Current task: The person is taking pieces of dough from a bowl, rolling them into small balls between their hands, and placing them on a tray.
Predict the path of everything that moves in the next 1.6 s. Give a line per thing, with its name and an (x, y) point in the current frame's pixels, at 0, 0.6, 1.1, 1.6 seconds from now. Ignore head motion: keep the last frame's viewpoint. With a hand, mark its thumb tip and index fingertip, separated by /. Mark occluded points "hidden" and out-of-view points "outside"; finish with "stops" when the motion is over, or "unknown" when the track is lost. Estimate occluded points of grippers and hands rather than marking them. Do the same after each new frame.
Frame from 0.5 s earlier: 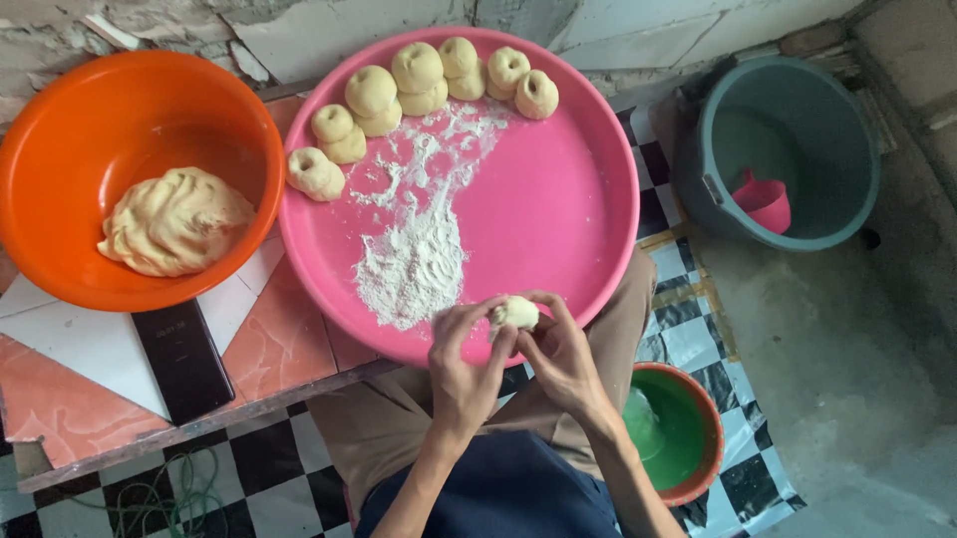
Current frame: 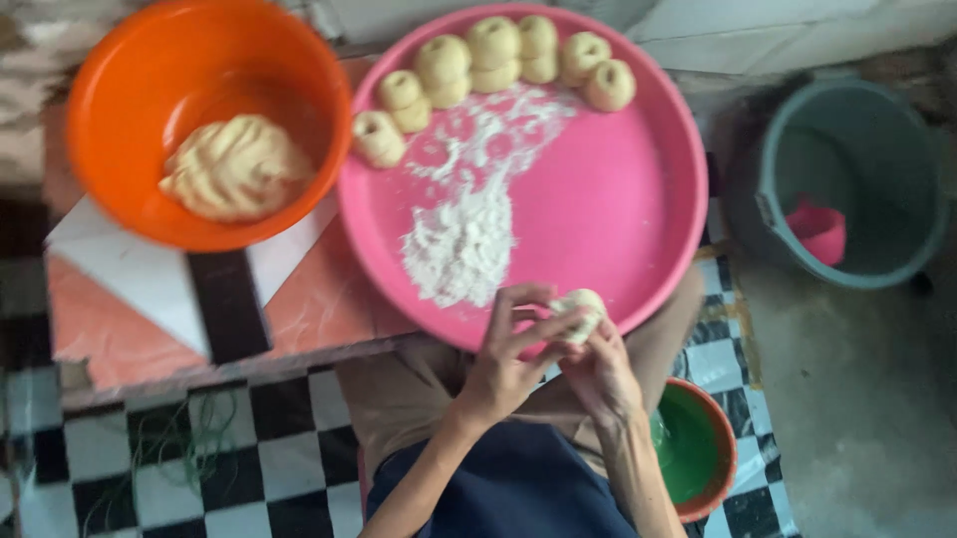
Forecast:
small dough ball: (579, 314) (535, 301) (535, 315) (564, 318)
left hand: (578, 346)/(582, 310) (537, 316)/(529, 309) (553, 330)/(525, 279) (555, 334)/(561, 305)
right hand: (577, 329)/(575, 302) (569, 307)/(543, 281) (553, 314)/(546, 295) (560, 322)/(563, 292)

